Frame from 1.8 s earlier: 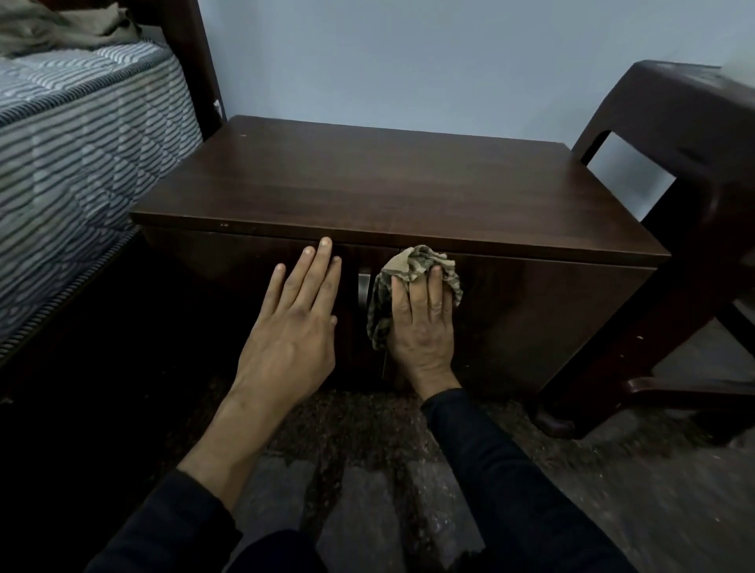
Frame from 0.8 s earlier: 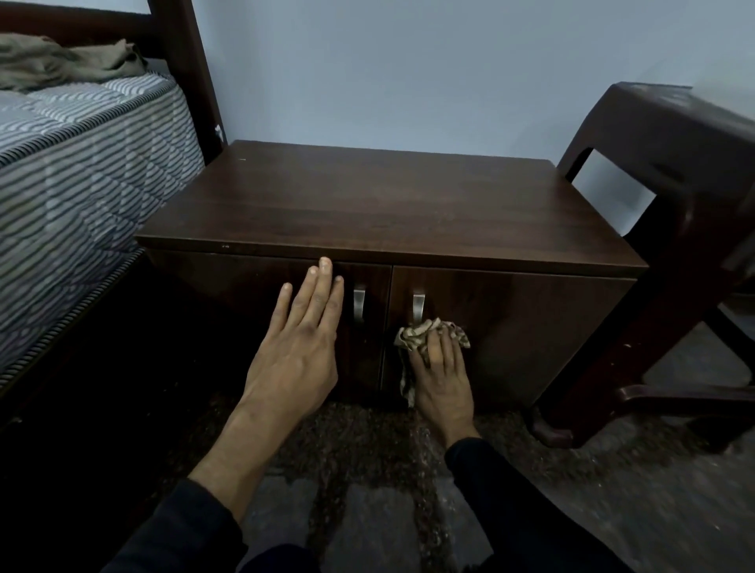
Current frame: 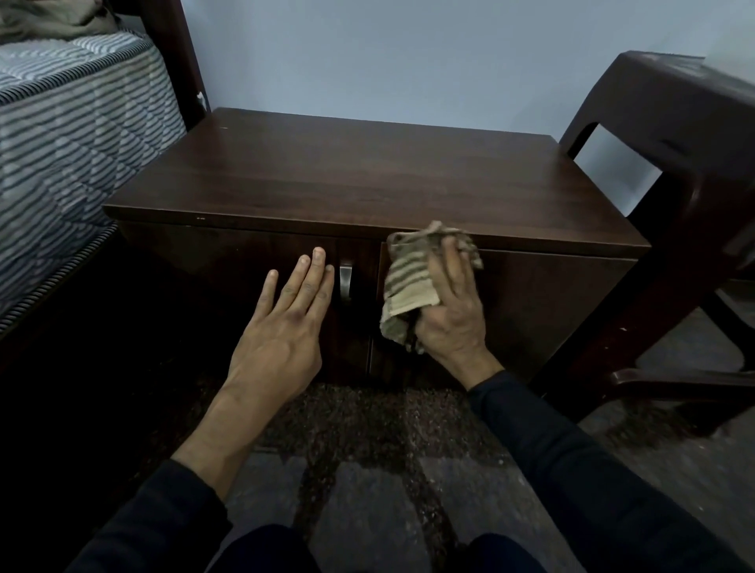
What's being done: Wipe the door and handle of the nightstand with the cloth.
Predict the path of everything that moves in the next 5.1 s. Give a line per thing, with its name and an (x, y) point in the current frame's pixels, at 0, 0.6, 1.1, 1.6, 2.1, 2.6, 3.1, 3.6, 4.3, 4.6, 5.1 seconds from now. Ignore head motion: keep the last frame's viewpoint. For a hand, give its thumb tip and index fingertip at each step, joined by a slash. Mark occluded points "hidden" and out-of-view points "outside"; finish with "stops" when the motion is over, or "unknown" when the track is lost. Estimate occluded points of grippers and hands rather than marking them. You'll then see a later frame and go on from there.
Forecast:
checkered beige cloth: (415, 278) (400, 304) (408, 283) (415, 322) (430, 335) (385, 345) (426, 338) (412, 327) (414, 274) (409, 296) (385, 253)
left hand: (305, 325)/(323, 265) (308, 327)/(323, 265) (308, 324)/(324, 266) (306, 325)/(323, 267) (325, 327)/(322, 266) (333, 333)/(324, 266) (332, 332)/(324, 266) (327, 330)/(323, 265) (313, 324)/(323, 266) (310, 326)/(322, 266) (253, 290)/(245, 226)
right hand: (416, 288)/(408, 264) (395, 302)/(386, 295) (413, 291)/(396, 272) (430, 308)/(431, 279) (467, 307)/(465, 283) (417, 314)/(415, 290) (418, 306)/(394, 293) (428, 299)/(430, 274) (409, 316)/(397, 272) (443, 293)/(429, 254) (419, 253)/(400, 217)

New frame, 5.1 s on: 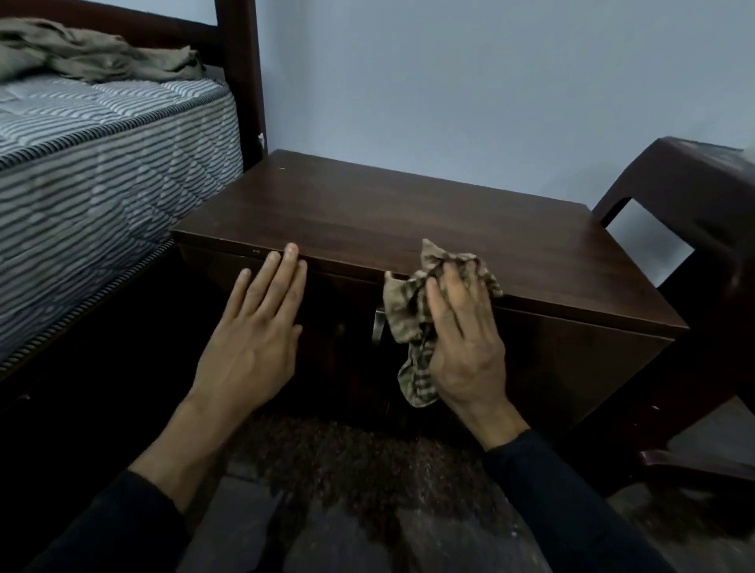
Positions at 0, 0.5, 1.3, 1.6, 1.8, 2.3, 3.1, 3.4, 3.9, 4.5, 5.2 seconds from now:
checkered beige cloth: (422, 305) (368, 332) (347, 356) (297, 306) (319, 357) (381, 393) (365, 400) (354, 378) (377, 385) (378, 381) (383, 386)
left hand: (292, 324)/(295, 264) (279, 331)/(292, 268) (260, 346)/(284, 282) (243, 379)/(252, 314) (224, 394)/(228, 328) (304, 353)/(300, 292) (306, 356)/(316, 287) (301, 358)/(322, 290) (305, 357)/(324, 290) (298, 355)/(337, 297) (311, 363)/(337, 299)
right hand: (456, 309)/(441, 273) (372, 366)/(362, 331) (357, 391)/(343, 358) (300, 321)/(294, 275) (339, 379)/(310, 347) (413, 368)/(410, 348) (379, 359)/(390, 326) (392, 338)/(392, 322) (408, 343)/(415, 325) (405, 320)/(416, 337) (391, 332)/(379, 321)

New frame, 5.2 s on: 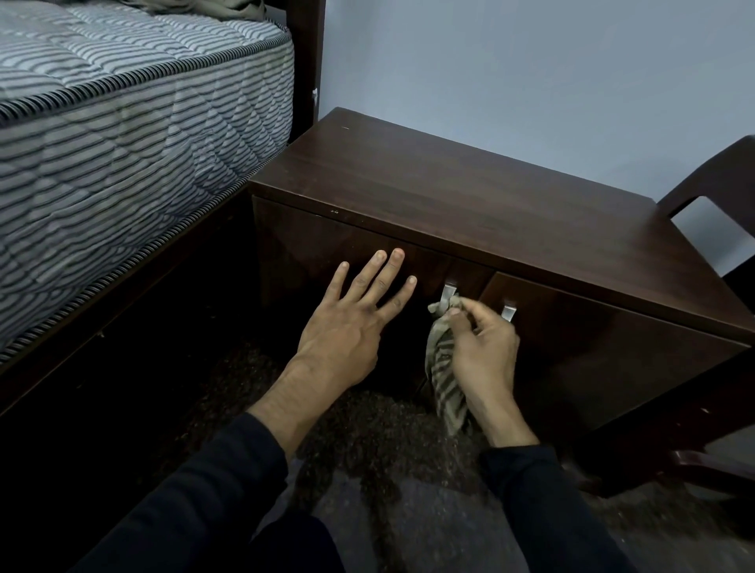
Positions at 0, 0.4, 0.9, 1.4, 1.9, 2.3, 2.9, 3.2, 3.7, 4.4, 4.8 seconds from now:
checkered beige cloth: (445, 360) (447, 361) (442, 357) (435, 312) (419, 323) (364, 303) (444, 356) (445, 322) (596, 320) (503, 287) (417, 256)
left hand: (372, 330)/(409, 269) (374, 328)/(410, 269) (366, 325)/(412, 268) (341, 312)/(380, 252) (313, 313)/(333, 249) (283, 341)/(296, 274) (334, 352)/(342, 293) (368, 347)/(373, 284) (428, 346)/(438, 286) (408, 273)/(429, 219) (354, 252)/(385, 190)
right hand: (458, 308)/(446, 296) (453, 306)/(433, 301) (473, 304)/(453, 295) (437, 329)/(442, 284) (413, 345)/(414, 314) (375, 315)/(370, 285) (485, 331)/(474, 302) (453, 335)/(455, 296) (590, 311)/(615, 278) (540, 244)/(534, 251) (418, 234)/(419, 211)

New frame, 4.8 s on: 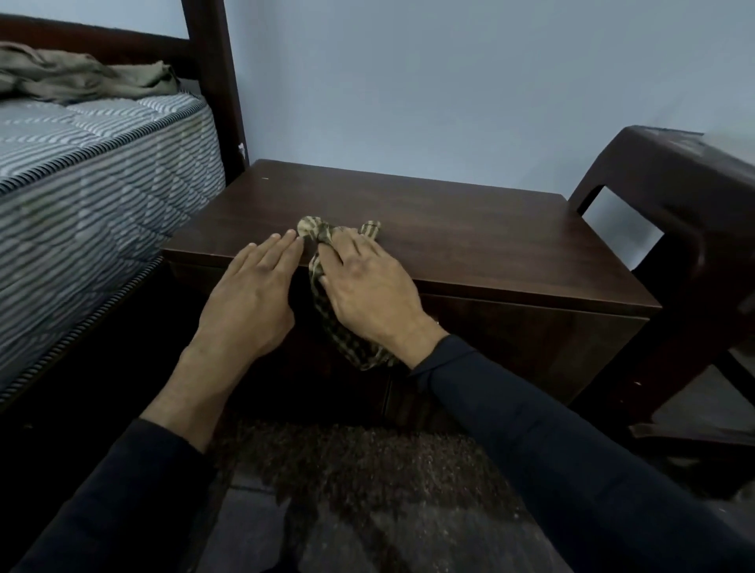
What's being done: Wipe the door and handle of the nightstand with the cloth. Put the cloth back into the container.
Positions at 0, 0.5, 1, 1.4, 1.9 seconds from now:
checkered beige cloth: (335, 289) (537, 343) (702, 359) outside outside
left hand: (273, 297)/(294, 234) (386, 313)/(366, 259) (751, 331)/(732, 307) outside outside
right hand: (330, 270)/(330, 248) (533, 283)/(531, 290) outside/(750, 304) outside outside

